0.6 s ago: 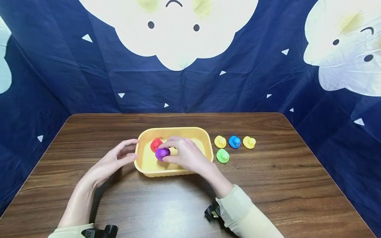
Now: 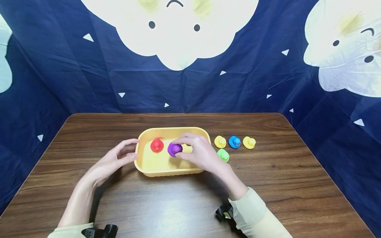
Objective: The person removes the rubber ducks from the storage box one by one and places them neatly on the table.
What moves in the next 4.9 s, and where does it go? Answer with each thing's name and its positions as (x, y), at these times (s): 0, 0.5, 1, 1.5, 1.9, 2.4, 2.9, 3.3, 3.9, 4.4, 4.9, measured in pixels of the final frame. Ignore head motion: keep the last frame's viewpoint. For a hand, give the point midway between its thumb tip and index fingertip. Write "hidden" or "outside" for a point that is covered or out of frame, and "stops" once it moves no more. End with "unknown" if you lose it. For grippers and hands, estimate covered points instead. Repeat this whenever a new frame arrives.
purple rubber duck: (175, 149) (186, 146) (194, 145) (202, 144) (210, 144) (218, 145) (226, 145) (232, 146) (236, 148) (237, 149) (237, 153)
right hand: (169, 151) (180, 147) (189, 145) (198, 145) (206, 146) (215, 146) (223, 146) (228, 147) (233, 147) (234, 149) (234, 152)

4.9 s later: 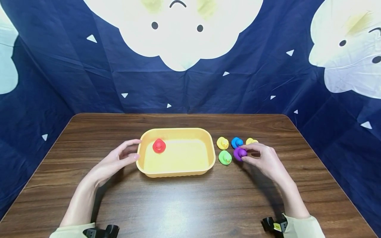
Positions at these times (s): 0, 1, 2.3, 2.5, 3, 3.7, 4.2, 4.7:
right hand: (237, 154) (238, 157) (238, 158) (237, 157) (243, 149) (240, 139) (229, 133) (211, 128)

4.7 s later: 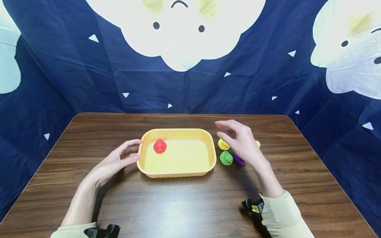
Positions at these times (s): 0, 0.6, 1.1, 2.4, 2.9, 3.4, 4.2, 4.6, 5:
right hand: (212, 129) (187, 130) (177, 131) (162, 132) (155, 136) (152, 140) (152, 143) (151, 145) (152, 146)

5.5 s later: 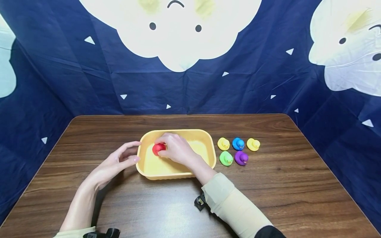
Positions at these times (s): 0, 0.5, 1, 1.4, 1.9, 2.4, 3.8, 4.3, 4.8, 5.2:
red rubber duck: (159, 149) (159, 148) (163, 145) (167, 144) (172, 144) (178, 144) (206, 142) (213, 142) (221, 143) (228, 144)
right hand: (151, 148) (151, 148) (156, 147) (159, 145) (164, 145) (171, 144) (201, 145) (208, 144) (217, 144) (225, 146)

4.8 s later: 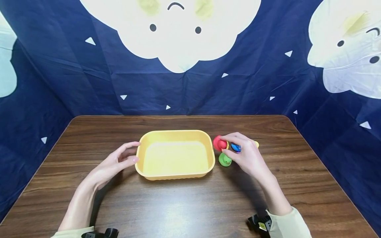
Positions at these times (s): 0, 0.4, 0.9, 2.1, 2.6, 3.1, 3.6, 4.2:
red rubber duck: (220, 143) (227, 145) (234, 145) (254, 149) (257, 151) (257, 154) (256, 156) (255, 159)
right hand: (216, 145) (224, 147) (232, 147) (251, 151) (253, 152) (254, 155) (253, 156) (253, 159)

